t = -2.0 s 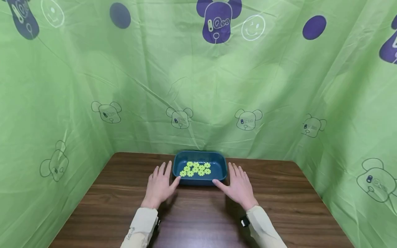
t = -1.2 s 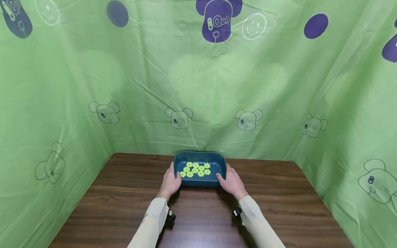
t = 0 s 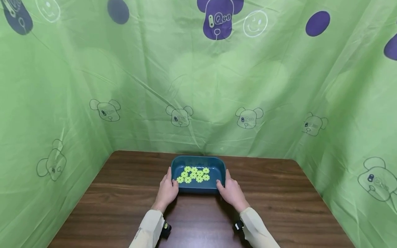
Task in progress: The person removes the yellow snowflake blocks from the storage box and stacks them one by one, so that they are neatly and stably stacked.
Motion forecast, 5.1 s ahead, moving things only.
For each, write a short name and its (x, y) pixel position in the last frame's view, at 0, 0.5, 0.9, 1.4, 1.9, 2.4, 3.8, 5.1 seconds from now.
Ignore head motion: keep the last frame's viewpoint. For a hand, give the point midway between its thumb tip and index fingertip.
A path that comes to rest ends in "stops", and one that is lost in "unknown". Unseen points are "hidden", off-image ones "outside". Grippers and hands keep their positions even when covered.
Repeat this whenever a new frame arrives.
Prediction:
yellow snowflake block: (206, 177) (206, 177) (206, 177) (206, 177) (204, 177) (205, 176) (238, 166) (246, 179)
right hand: (222, 176) (222, 176) (215, 171) (204, 171) (206, 179) (208, 179) (238, 166) (246, 181)

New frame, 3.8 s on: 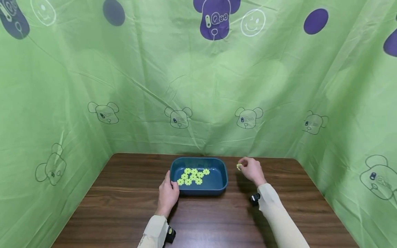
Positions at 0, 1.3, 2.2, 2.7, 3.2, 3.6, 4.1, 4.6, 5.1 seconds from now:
yellow snowflake block: (239, 167) (247, 180) hidden hidden (248, 180) stops
right hand: (238, 166) (247, 182) (246, 177) (220, 163) (198, 178) (196, 182) stops

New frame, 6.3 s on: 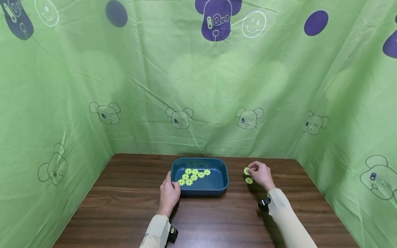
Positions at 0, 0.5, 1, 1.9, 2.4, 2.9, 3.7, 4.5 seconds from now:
yellow snowflake block: (247, 171) (249, 179) (249, 180) (249, 180) (248, 180) (248, 180) hidden (249, 181)
right hand: (248, 170) (251, 178) (251, 179) (250, 181) (250, 181) (250, 181) (217, 162) (188, 184)

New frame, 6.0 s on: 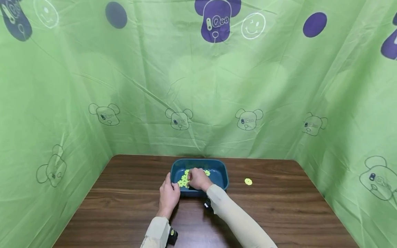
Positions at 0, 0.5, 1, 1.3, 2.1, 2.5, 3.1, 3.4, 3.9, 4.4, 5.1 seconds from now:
yellow snowflake block: (188, 184) (192, 177) (219, 159) (234, 163) (249, 180) stops
right hand: (186, 184) (190, 177) (218, 158) (235, 161) (250, 179) (251, 181) (251, 182) (251, 182) (250, 181) (241, 168) (187, 168)

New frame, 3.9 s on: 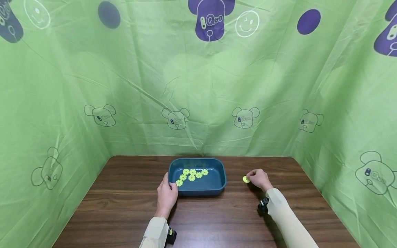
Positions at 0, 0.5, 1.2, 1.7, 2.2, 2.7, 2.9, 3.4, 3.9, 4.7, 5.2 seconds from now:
yellow snowflake block: (179, 183) (179, 183) (179, 183) (179, 183) (178, 182) (178, 182) (178, 182) (179, 181) (204, 164) (245, 174) (246, 177)
right hand: (248, 179) (238, 166) (185, 168) (176, 182) (177, 184) (177, 184) (177, 184) (178, 183) (202, 164) (245, 173) (247, 177)

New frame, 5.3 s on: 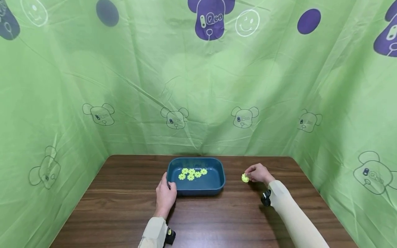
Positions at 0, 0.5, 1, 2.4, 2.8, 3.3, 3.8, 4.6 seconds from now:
right hand: (246, 177) (247, 178) (247, 179) (228, 160) (201, 161) (190, 175) (187, 180) (188, 180)

